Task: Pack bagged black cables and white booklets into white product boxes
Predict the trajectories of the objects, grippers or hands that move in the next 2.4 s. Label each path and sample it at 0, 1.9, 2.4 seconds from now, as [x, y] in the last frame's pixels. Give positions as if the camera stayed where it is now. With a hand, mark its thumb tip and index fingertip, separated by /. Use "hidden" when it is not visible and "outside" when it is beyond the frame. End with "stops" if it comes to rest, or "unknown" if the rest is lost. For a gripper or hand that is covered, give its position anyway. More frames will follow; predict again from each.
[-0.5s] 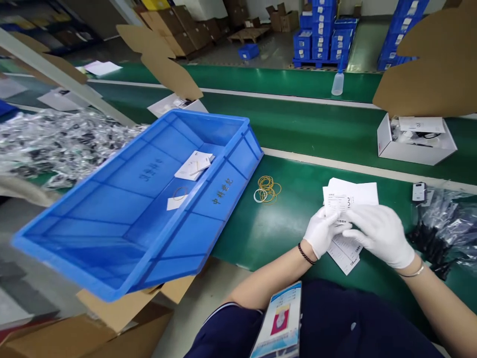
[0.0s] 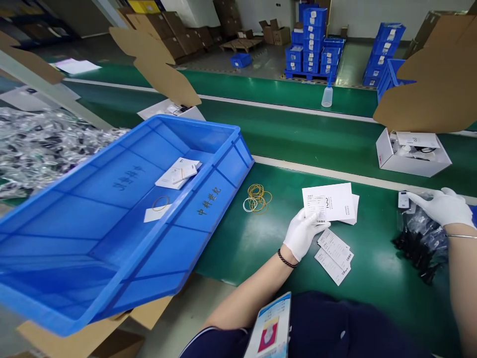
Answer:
white TS3 booklet: [330, 202] [383, 257] [372, 250]
small white printed card: [316, 208] [350, 241] [344, 239]
bagged black cable: [419, 211] [390, 202] [426, 212]
left hand: [321, 212]/[320, 207] [359, 249]/[356, 253] [353, 247]/[352, 249]
right hand: [408, 194]/[425, 193] [381, 201]/[376, 202] [407, 198]/[415, 204]

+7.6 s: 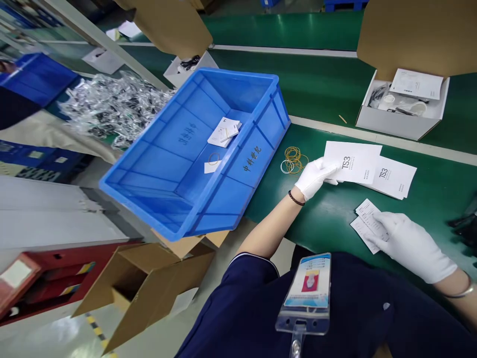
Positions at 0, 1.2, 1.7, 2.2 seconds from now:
white TS3 booklet: [352, 163] [392, 178] [380, 174] [377, 175]
small white printed card: [370, 216] [381, 189] [366, 183] [364, 184]
left hand: [341, 165]/[341, 164] [393, 197]/[396, 185] [370, 185]/[372, 177] [368, 184]/[371, 176]
right hand: [372, 234]/[377, 222] [385, 205]/[374, 205] outside outside

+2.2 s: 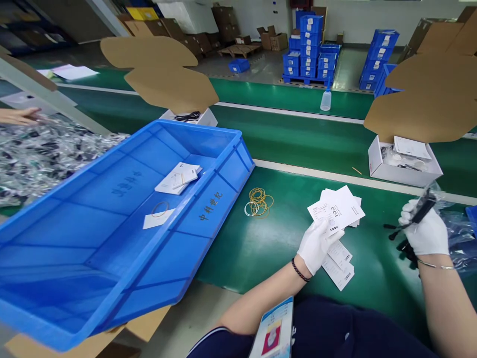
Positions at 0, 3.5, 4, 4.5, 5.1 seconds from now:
white TS3 booklet: [338, 208] [258, 128] [248, 116] [314, 150] [314, 150]
bagged black cable: [423, 209] hidden hidden [274, 124] [280, 137]
left hand: [329, 220]/[331, 211] [260, 134]/[259, 136] [264, 128]/[257, 124] [271, 164]/[276, 157] [287, 165]/[291, 151]

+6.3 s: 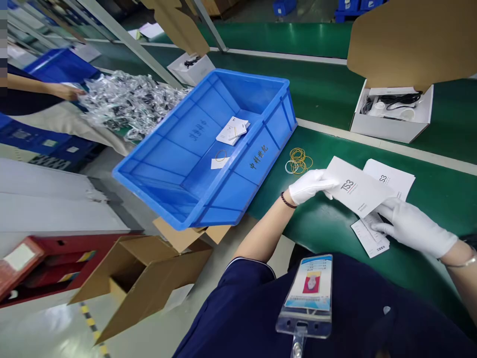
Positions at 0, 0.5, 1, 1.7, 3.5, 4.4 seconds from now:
white TS3 booklet: [356, 187] [316, 193] [374, 193] [378, 178] [350, 160] [366, 171]
small white printed card: [375, 222] [373, 218] [382, 213] [369, 191] [333, 176] [342, 185]
left hand: [341, 185]/[340, 184] [305, 190]/[301, 201] [363, 198]/[365, 195] [372, 201]/[373, 189] [336, 171]/[342, 165] [346, 178]/[354, 175]
right hand: [372, 225]/[361, 208] [374, 219]/[372, 217] [388, 199]/[389, 201] [376, 200]/[379, 188] outside outside

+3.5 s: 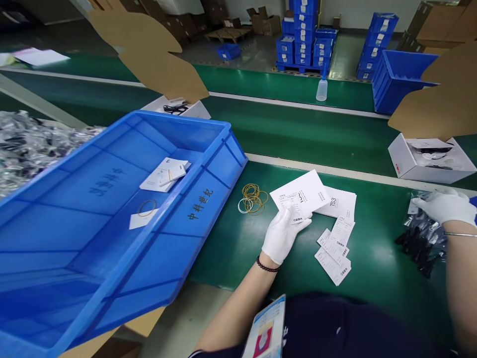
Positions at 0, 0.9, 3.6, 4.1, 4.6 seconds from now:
white TS3 booklet: [301, 195] [316, 204] hidden [267, 118] [278, 120]
small white printed card: [294, 207] [303, 215] hidden hidden hidden
bagged black cable: [423, 207] [433, 209] hidden hidden [291, 125]
left hand: [292, 206]/[297, 198] [301, 212]/[310, 206] unknown
right hand: [411, 197]/[427, 200] [421, 194]/[408, 200] unknown

